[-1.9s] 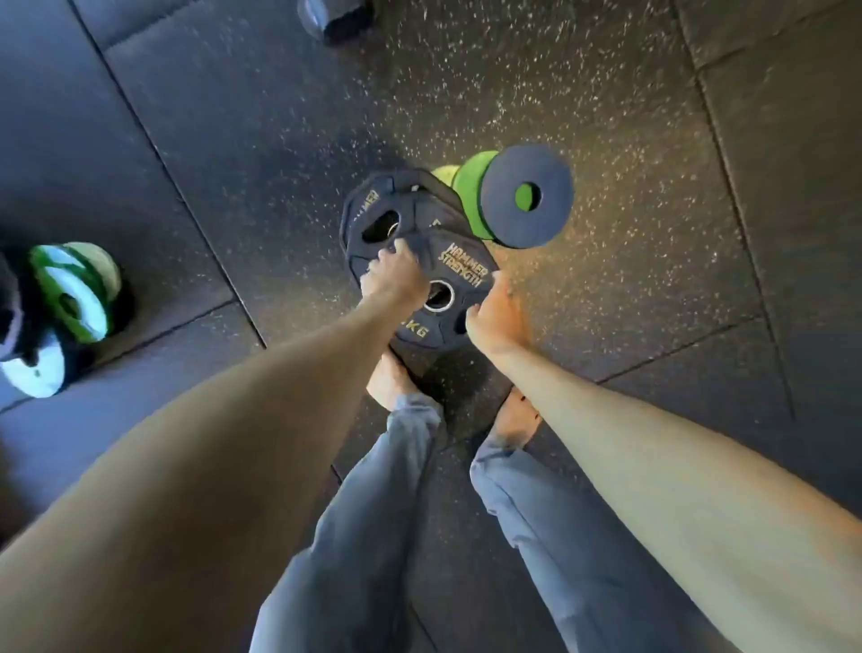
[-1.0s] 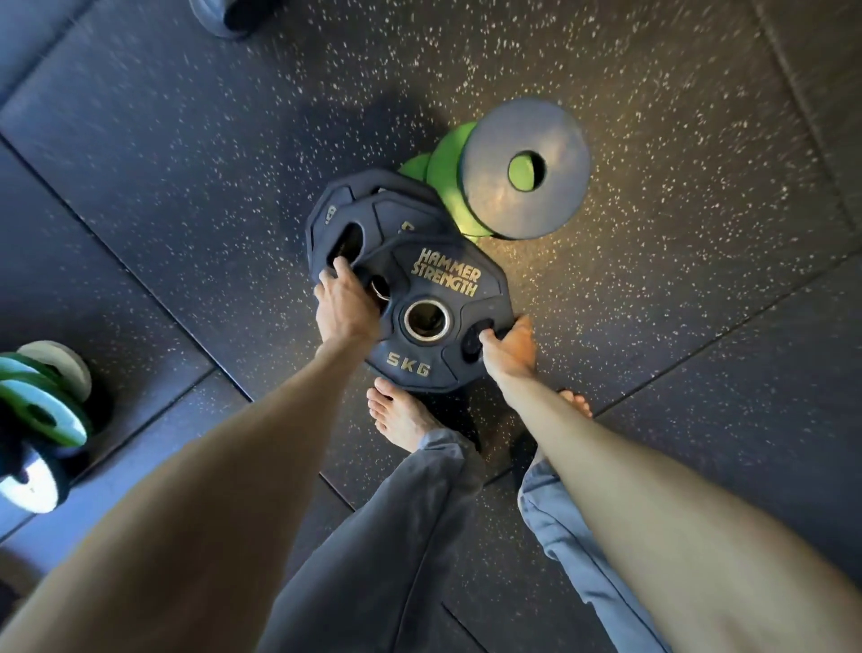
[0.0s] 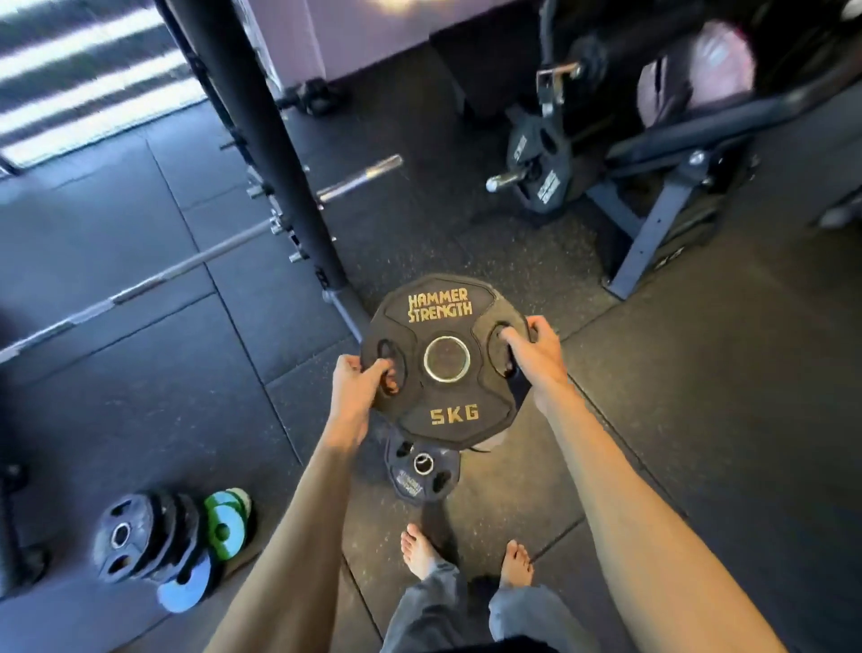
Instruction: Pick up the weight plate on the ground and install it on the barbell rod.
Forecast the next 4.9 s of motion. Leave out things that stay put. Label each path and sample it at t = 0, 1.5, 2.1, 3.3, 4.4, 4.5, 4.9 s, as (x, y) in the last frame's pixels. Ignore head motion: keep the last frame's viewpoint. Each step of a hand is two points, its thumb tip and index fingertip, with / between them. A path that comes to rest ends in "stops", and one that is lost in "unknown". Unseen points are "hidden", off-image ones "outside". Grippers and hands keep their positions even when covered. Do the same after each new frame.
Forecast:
black 5 kg weight plate: (447, 359) outside outside outside outside outside outside
left hand: (389, 364)/(373, 363) outside outside outside outside outside outside
right hand: (502, 332)/(509, 335) outside outside outside outside outside outside

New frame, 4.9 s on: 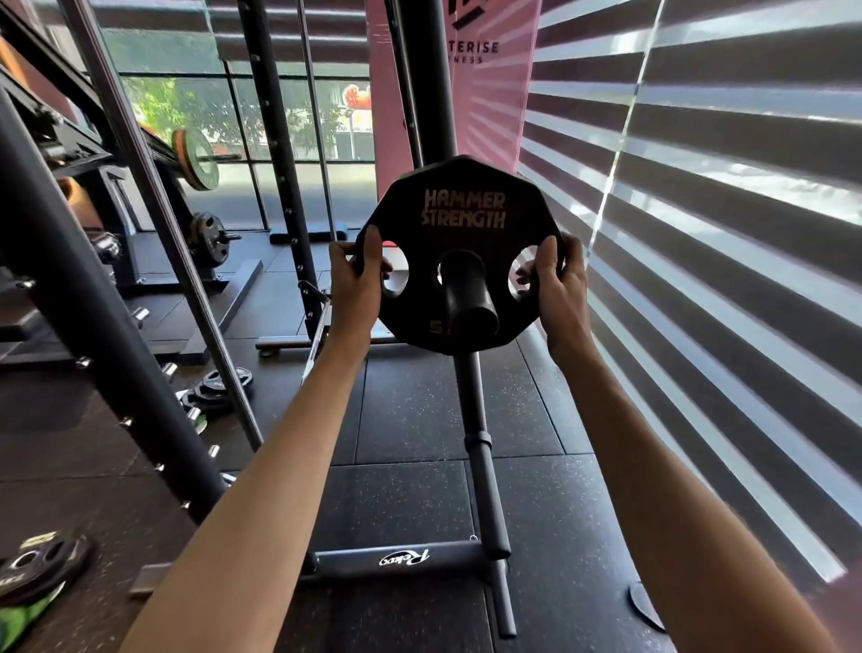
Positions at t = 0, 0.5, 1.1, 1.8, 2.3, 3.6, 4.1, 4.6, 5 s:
black 5 kg weight plate: (462, 259) (455, 237) (447, 221) stops
black 5 kg weight plate: (30, 559) (30, 559) (30, 559) (30, 559) (30, 559) (30, 559) (27, 563) outside outside
left hand: (375, 231)/(371, 252) (376, 211)/(374, 231) (241, 448)/(238, 456) outside outside outside (1, 565)/outside outside outside
right hand: (544, 239)/(538, 244) (528, 218)/(526, 218) (365, 413)/(360, 431) outside outside outside/(5, 525) (62, 547)/(80, 537) (19, 491)/(31, 486) outside

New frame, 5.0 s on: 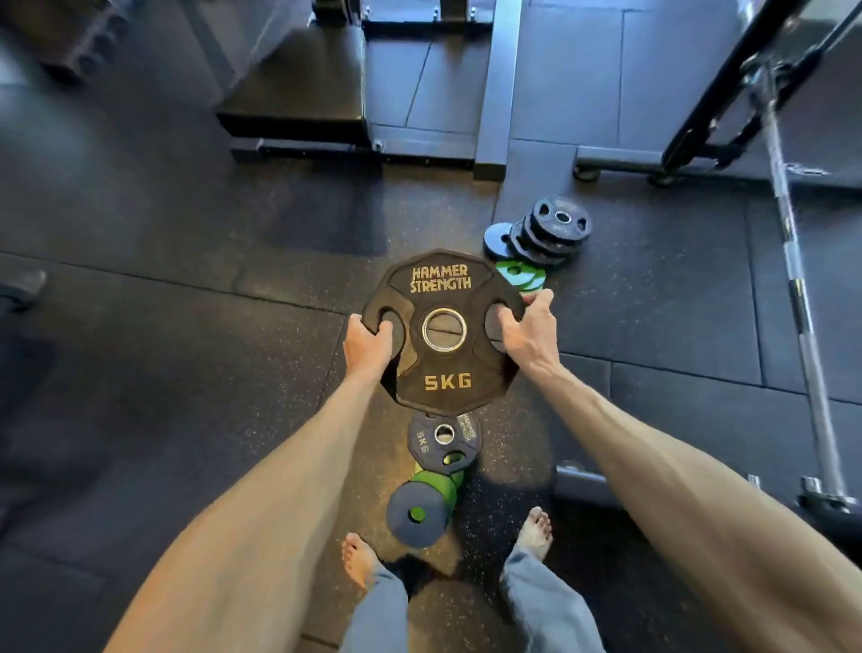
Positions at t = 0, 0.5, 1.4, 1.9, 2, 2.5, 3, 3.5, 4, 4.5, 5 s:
black 5 kg weight plate: (443, 330) (595, 231) hidden hidden hidden hidden hidden hidden hidden hidden hidden
left hand: (386, 322)/(375, 322) (484, 173)/(475, 179) unknown
right hand: (501, 308)/(522, 305) (799, 197)/(833, 213) unknown

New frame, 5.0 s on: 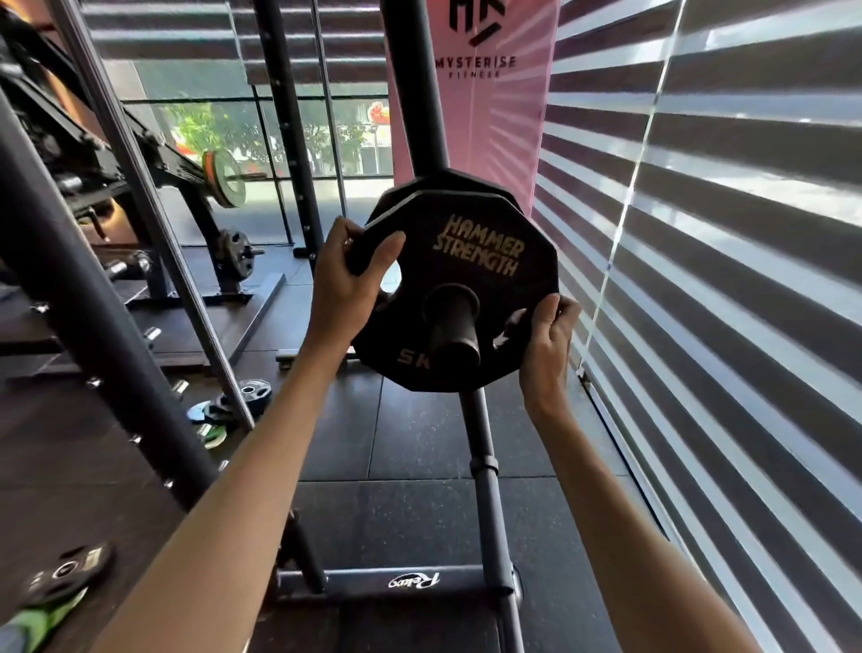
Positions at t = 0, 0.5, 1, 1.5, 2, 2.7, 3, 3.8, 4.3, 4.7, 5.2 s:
black 5 kg weight plate: (453, 294) (449, 281) (425, 270) stops
black 5 kg weight plate: (67, 572) (67, 572) (67, 572) (67, 572) (67, 572) (67, 572) (67, 572) (67, 572) (67, 572) (69, 578) (28, 543)
left hand: (399, 234)/(371, 254) (390, 242)/(369, 254) (196, 483)/(188, 496) outside outside outside outside outside (64, 545)/(71, 538) (75, 551)/(84, 543) (37, 516)/(49, 508)
right hand: (550, 290)/(538, 303) (530, 313)/(519, 320) (299, 455)/(297, 470) outside outside outside outside outside (61, 586)/(74, 598) (64, 589)/(74, 592) (16, 547)/(25, 555)

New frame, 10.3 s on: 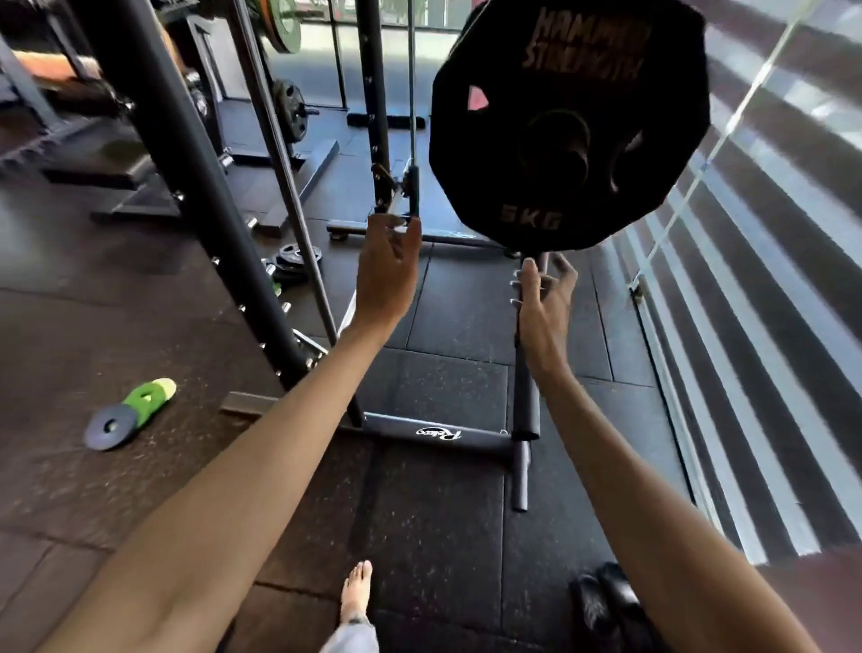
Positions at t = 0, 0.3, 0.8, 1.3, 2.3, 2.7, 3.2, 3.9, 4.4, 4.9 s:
small blue weight plate: (110, 427) (110, 427) (110, 427) (110, 427) (110, 427) (110, 427) (110, 427) (102, 424) (101, 411) (72, 363)
small green weight plate: (137, 407) (137, 407) (137, 407) (137, 407) (137, 407) (137, 407) (137, 407) (140, 412) (132, 410) (78, 366)
left hand: (417, 222)/(406, 228) (284, 375)/(282, 378) (79, 509)/(81, 520) (16, 472)/(18, 482) (8, 375)/(11, 382) (64, 403)/(64, 404) (121, 437)/(104, 429) (109, 437)/(101, 427) (110, 410)/(101, 411) (69, 364)/(67, 373)
right hand: (525, 262)/(544, 256) (351, 367)/(366, 363) (122, 476)/(144, 470) (56, 445)/(69, 445) (27, 365)/(36, 374) (87, 390)/(91, 395) (128, 426)/(134, 430) (141, 414)/(148, 424) (124, 415)/(132, 419) (82, 361)/(93, 365)

